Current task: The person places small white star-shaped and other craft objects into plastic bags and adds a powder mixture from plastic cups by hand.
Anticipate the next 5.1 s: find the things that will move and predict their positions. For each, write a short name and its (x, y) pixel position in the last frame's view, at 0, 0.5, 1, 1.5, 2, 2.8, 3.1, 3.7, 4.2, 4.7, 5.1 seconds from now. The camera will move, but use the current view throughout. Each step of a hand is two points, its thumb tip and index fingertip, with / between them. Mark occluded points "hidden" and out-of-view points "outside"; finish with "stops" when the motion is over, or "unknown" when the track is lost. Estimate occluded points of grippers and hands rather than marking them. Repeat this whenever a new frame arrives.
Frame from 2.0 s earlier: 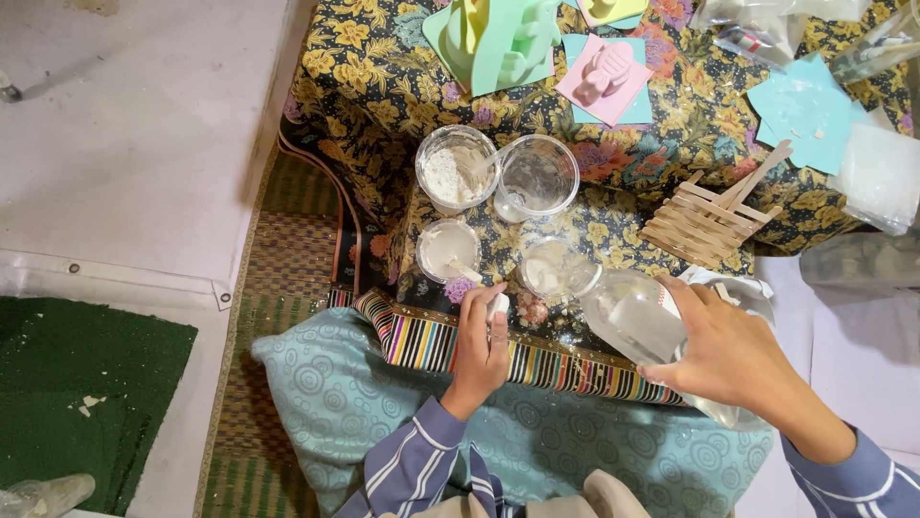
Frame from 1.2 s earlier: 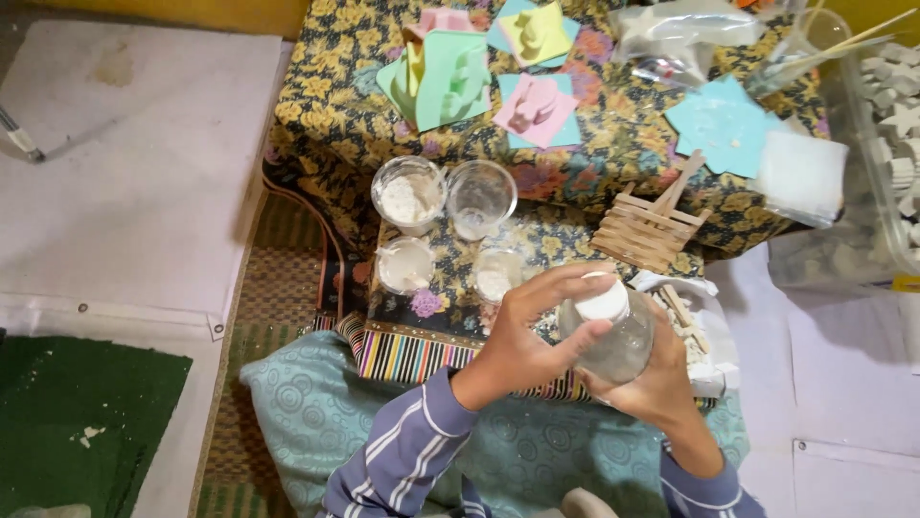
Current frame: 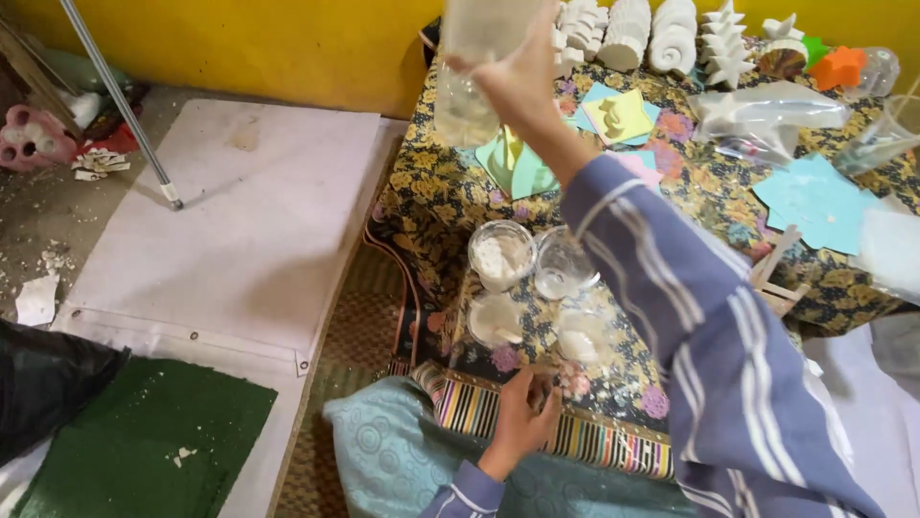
clear plastic water bottle: (482, 58) (448, 77) (455, 108) stops
wooden stirring stick: (507, 335) (507, 335) (507, 328) (507, 321) (520, 334) (523, 327) (519, 346) (529, 314) (517, 349) (509, 338) (514, 342)
left hand: (558, 391)/(555, 382) (548, 386)/(549, 370) (489, 302)/(479, 284) (480, 280)/(480, 289) (484, 286)/(484, 294) (474, 293)/(478, 302) (476, 284)/(480, 292) (487, 283)/(495, 294) (483, 295)/(491, 298) stops
right hand: (444, 58)/outside (418, 115)/(470, 30) (528, 338)/(506, 326) (520, 322)/(509, 321) (522, 331)/(518, 333) (526, 321)/(518, 327) (523, 341)/(515, 344) (539, 309)/(527, 314) (525, 349)/(513, 352) (520, 333)/(507, 336) (523, 339)/(512, 342)

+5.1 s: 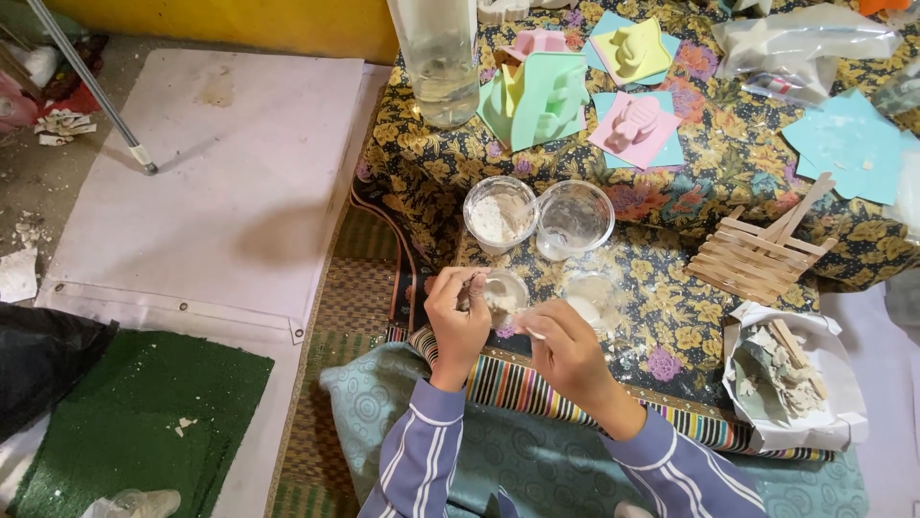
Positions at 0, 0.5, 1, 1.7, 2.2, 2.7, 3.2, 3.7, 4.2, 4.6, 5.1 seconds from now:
small plastic cup of white mixture: (502, 296) (504, 297) (504, 297) (499, 300) (496, 299) (501, 302) (501, 303) (500, 307) (506, 313) (501, 322) (500, 309)
wooden stirring stick: (517, 322) (510, 318) (537, 309) (528, 291) (511, 283) (524, 287) (514, 306) (508, 285) (509, 280) stops
left hand: (477, 270)/(491, 272) (482, 273)/(494, 278) (485, 275)/(497, 272) (473, 308)/(494, 314) (473, 304)/(488, 316) (475, 298)/(489, 304) (477, 300)/(494, 313) (484, 294)/(495, 300) (494, 296)/(495, 288) (493, 305)/(503, 309) (521, 328)/(488, 290)
right hand: (527, 319)/(516, 322) (523, 322)/(503, 317) (536, 308)/(531, 305) (530, 281)/(527, 286) (505, 275)/(506, 272) (519, 282)/(518, 282) (508, 303)/(509, 301) (507, 269)/(515, 277) (539, 281)/(531, 241) (497, 314)/(501, 306) (521, 303)/(531, 304)

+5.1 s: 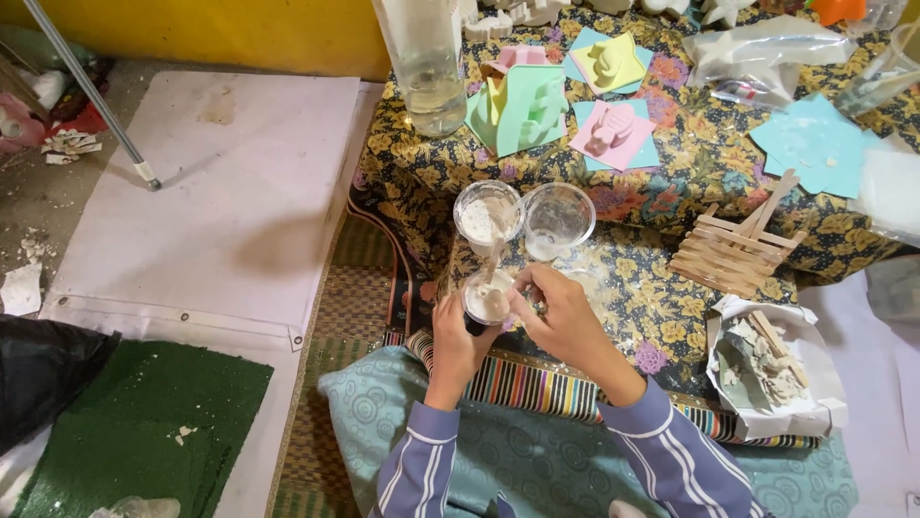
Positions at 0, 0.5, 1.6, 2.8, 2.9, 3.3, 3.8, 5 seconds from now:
left hand: (509, 319)/(478, 284) (505, 320)/(452, 294) (589, 318)/(573, 290) (600, 327)/(575, 292) (600, 326)/(575, 293) (591, 322)/(572, 295) (604, 328)/(576, 297) (597, 320)/(575, 293)
right hand: (507, 291)/(516, 293) (603, 297)/(602, 296) (588, 296)/(585, 300) (589, 301)/(595, 296) (594, 303)/(596, 300) (578, 297)/(580, 300) (599, 303)/(605, 305) (584, 306)/(577, 303)

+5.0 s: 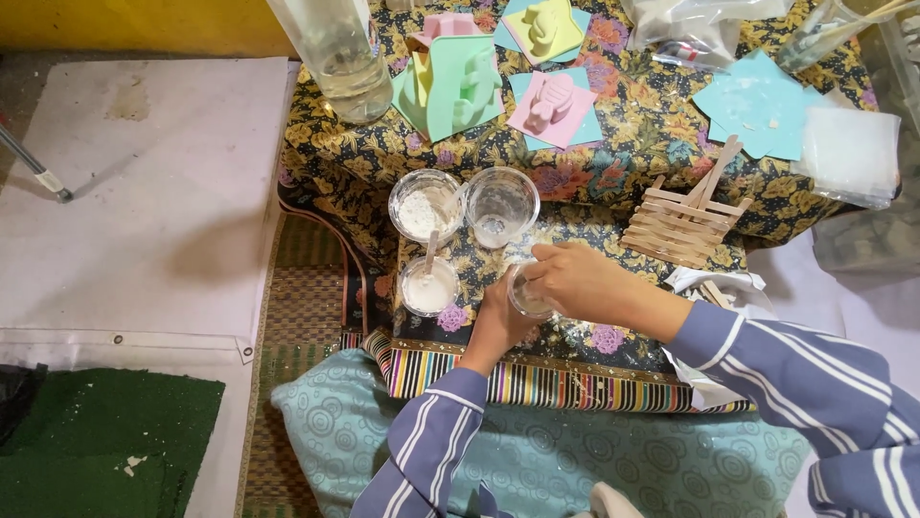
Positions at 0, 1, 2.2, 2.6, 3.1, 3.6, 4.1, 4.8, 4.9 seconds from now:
wooden stirring stick: hidden (531, 281) hidden (549, 294) stops
right hand: (546, 293)/(539, 289) (558, 288)/(559, 290) (543, 292)/(558, 290) (549, 291)/(561, 299) (559, 298)/(552, 294) (564, 291)/(551, 295) (559, 296)/(562, 292) (556, 292)/(561, 290) (557, 294)/(554, 292)

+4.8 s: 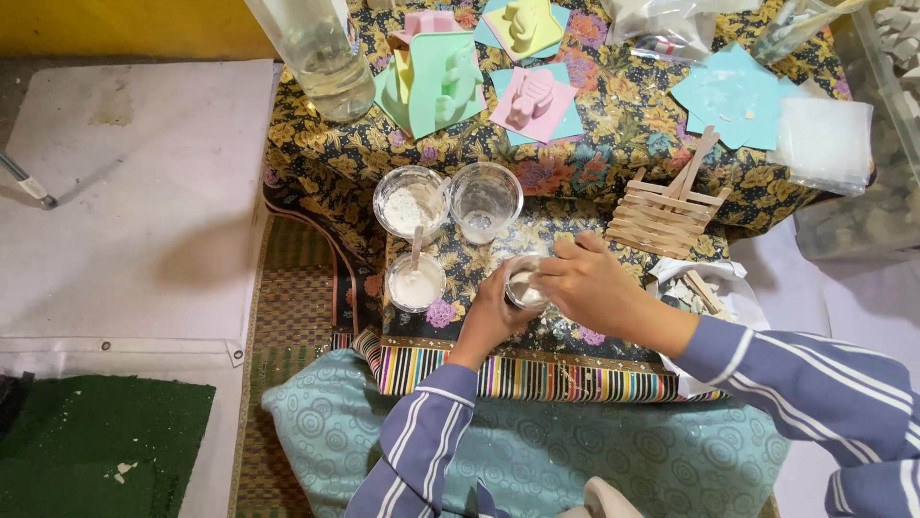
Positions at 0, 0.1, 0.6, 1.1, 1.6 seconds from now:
right hand: (540, 282)/(545, 281) (542, 285)/(539, 283) (579, 281)/(568, 282) (542, 292)/(538, 288) (557, 287)/(552, 286)

